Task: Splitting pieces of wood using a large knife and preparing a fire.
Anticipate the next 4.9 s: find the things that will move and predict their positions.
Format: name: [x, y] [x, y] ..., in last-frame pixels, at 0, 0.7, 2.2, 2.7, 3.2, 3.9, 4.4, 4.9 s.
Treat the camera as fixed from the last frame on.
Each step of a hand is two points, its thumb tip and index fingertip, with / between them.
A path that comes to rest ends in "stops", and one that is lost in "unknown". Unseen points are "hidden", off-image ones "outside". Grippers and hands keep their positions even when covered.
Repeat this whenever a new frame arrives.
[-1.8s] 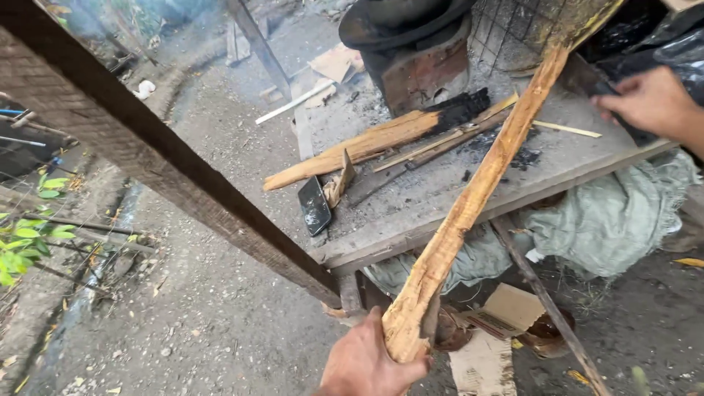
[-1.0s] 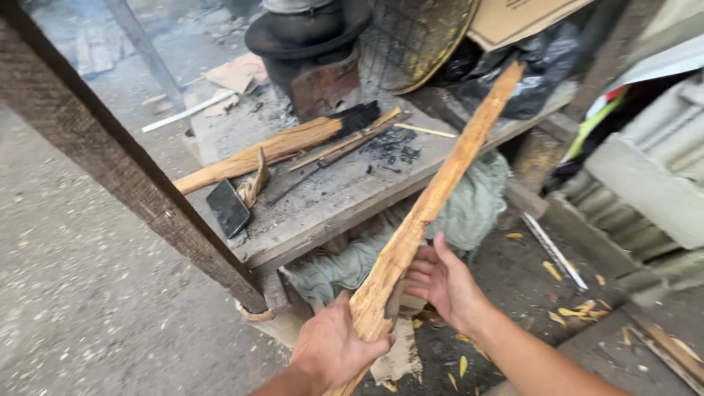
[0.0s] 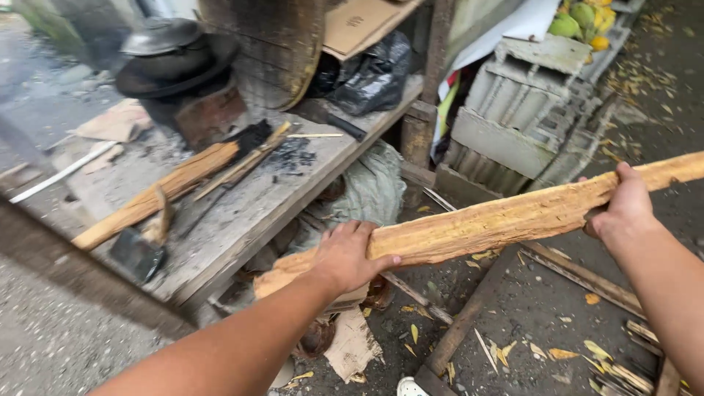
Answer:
long split wood plank: [517, 218] [494, 245] hidden hidden [354, 231] stops
left hand: [401, 260]/[372, 225] [402, 229]/[393, 206] [348, 218]/[339, 201] [344, 213]/[332, 200] [351, 189]/[358, 199] [221, 263]/[241, 266] unknown
right hand: [622, 166]/[600, 171] [582, 258]/[571, 265] unknown

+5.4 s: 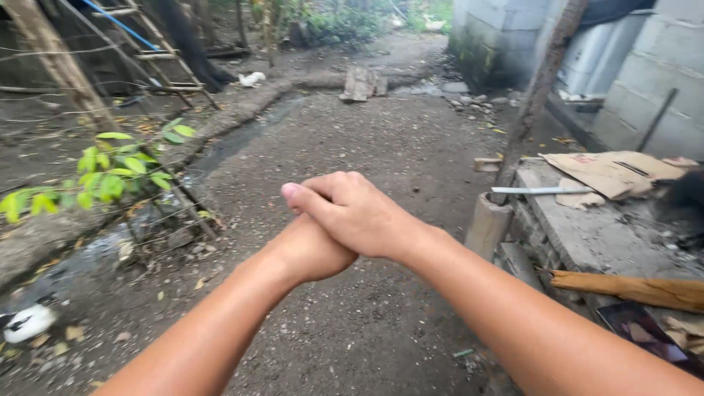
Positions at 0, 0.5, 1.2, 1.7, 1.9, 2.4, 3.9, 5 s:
large torn Lucky Me cardboard sheet: [611, 173] [611, 173] [611, 173] [611, 173] [611, 173] [611, 173] [549, 114] [376, 82]
left hand: [365, 234]/[374, 223] [404, 144]/[411, 137] [561, 186]/[600, 167] [582, 192]/[584, 198] [562, 162]/[565, 166] [550, 159]/[556, 159] [489, 110]/[491, 106] [347, 74]/[354, 80]
right hand: [289, 190]/[296, 202] [451, 150]/[451, 166] [551, 208]/[561, 189] [598, 158]/[594, 174] [553, 154]/[552, 167] [576, 181]/[577, 189] [549, 161]/[552, 162] [365, 81]/[369, 90]

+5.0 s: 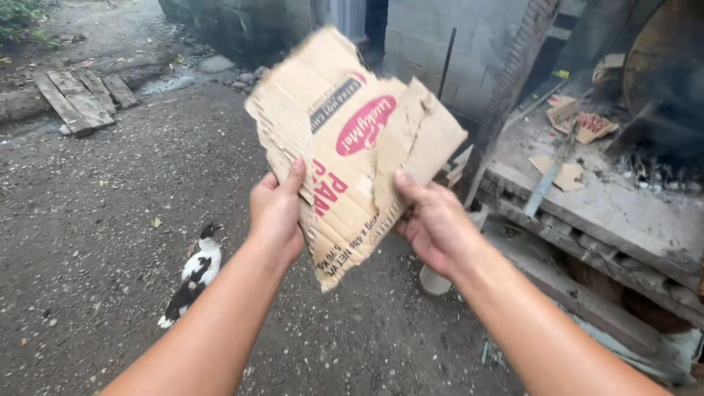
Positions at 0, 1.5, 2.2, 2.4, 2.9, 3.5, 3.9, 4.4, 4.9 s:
large torn Lucky Me cardboard sheet: [347, 148] [477, 135] [486, 135] [503, 136] [491, 134] [461, 97] [485, 111] [488, 121] [476, 144]
left hand: [297, 162]/[310, 165] [462, 119]/[460, 118] [472, 119]/[464, 114] [492, 123]/[477, 120] [483, 113]/[476, 107] [473, 52]/[471, 47] [493, 67]/[497, 56] [494, 89]/[483, 78] [473, 132]/[457, 125]
right hand: [398, 175]/[385, 181] [523, 136]/[514, 135] [537, 133]/[531, 135] [557, 132]/[548, 135] [543, 135]/[530, 139] [472, 126]/[469, 123] [508, 139]/[501, 138] [524, 151]/[511, 147] [539, 151]/[519, 150]

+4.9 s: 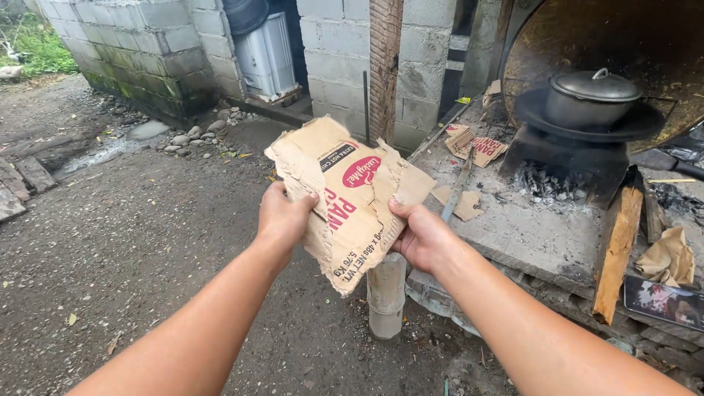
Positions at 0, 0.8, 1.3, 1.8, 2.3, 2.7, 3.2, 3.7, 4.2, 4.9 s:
large torn Lucky Me cardboard sheet: [347, 198] [363, 152] [299, 179] [151, 146] [233, 125] [247, 112] [299, 102] [314, 125] [313, 136] [302, 144]
left hand: [316, 197]/[304, 189] [343, 145]/[350, 147] [282, 183]/[282, 177] [129, 158]/[126, 153] [185, 137]/[185, 145] [207, 117]/[207, 124] [279, 81]/[286, 97] [319, 110]/[331, 113] [314, 123]/[326, 125] [303, 122]/[315, 124]
right hand: [394, 202]/[382, 201] [394, 142]/[394, 137] [335, 179]/[334, 179] [185, 137]/[183, 138] [241, 115]/[244, 113] [259, 97]/[261, 100] [303, 107]/[313, 106] [303, 130]/[317, 133] [302, 141]/[317, 140] [297, 157]/[313, 159]

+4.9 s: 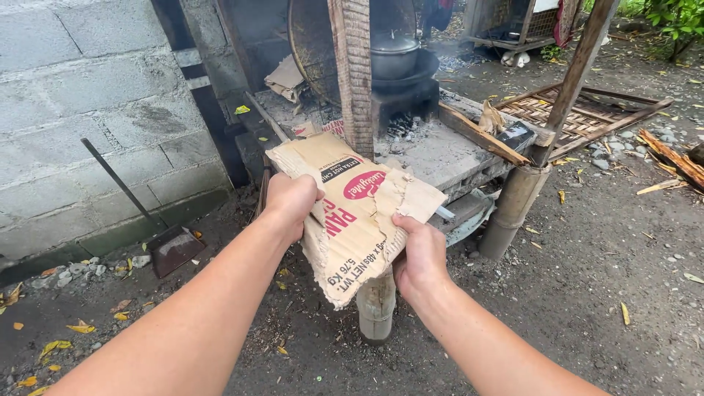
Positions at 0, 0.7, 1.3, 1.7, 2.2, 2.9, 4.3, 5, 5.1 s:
large torn Lucky Me cardboard sheet: [350, 209] [318, 218] [116, 195] [175, 134] [280, 120] [275, 92] [235, 101] [212, 56] [219, 55]
small torn cardboard piece with red print: [324, 128] [324, 128] [324, 128] [324, 128] [324, 128] [323, 128] [273, 123] [220, 105] [222, 101]
left hand: [316, 190]/[318, 183] [289, 202]/[297, 189] [61, 197]/[83, 200] [92, 144]/[106, 147] [231, 124]/[238, 128] [309, 127]/[315, 136] [264, 130]/[266, 130] [218, 90]/[222, 91] [216, 84]/[221, 85]
right hand: [397, 216]/[390, 209] [365, 235]/[361, 226] [158, 193]/[172, 182] [196, 135]/[203, 129] [301, 132]/[299, 128] [292, 110]/[292, 112] [254, 119]/[254, 120] [220, 85]/[229, 90] [228, 80]/[235, 84]

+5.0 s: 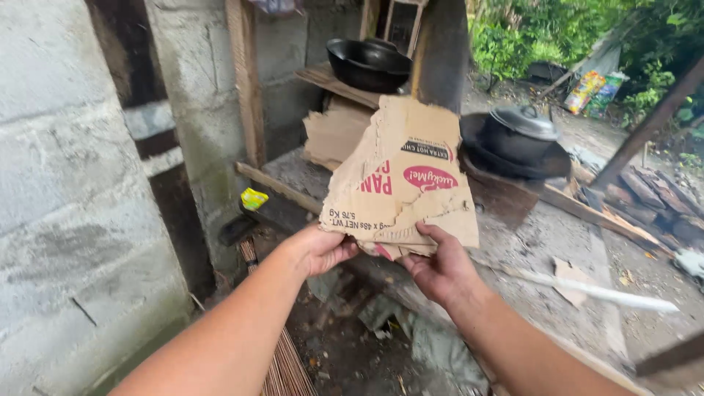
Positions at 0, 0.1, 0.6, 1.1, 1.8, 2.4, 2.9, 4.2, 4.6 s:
large torn Lucky Me cardboard sheet: [405, 176] [381, 164] [347, 145] [357, 122] [354, 116] [354, 116] [354, 116] hidden hidden
small torn cardboard piece with red print: [385, 250] [367, 238] [334, 188] [334, 151] [334, 128] [334, 128] [334, 128] hidden hidden
left hand: [358, 219]/[368, 220] [342, 206]/[351, 206] [254, 177]/[259, 179] [296, 149]/[302, 152] [317, 135]/[320, 140] [355, 185]/[358, 208] outside unknown
right hand: [422, 228]/[413, 225] [400, 207]/[394, 206] [360, 168]/[360, 170] [365, 135]/[362, 137] [345, 149]/[333, 155] [387, 133]/[370, 149] outside unknown

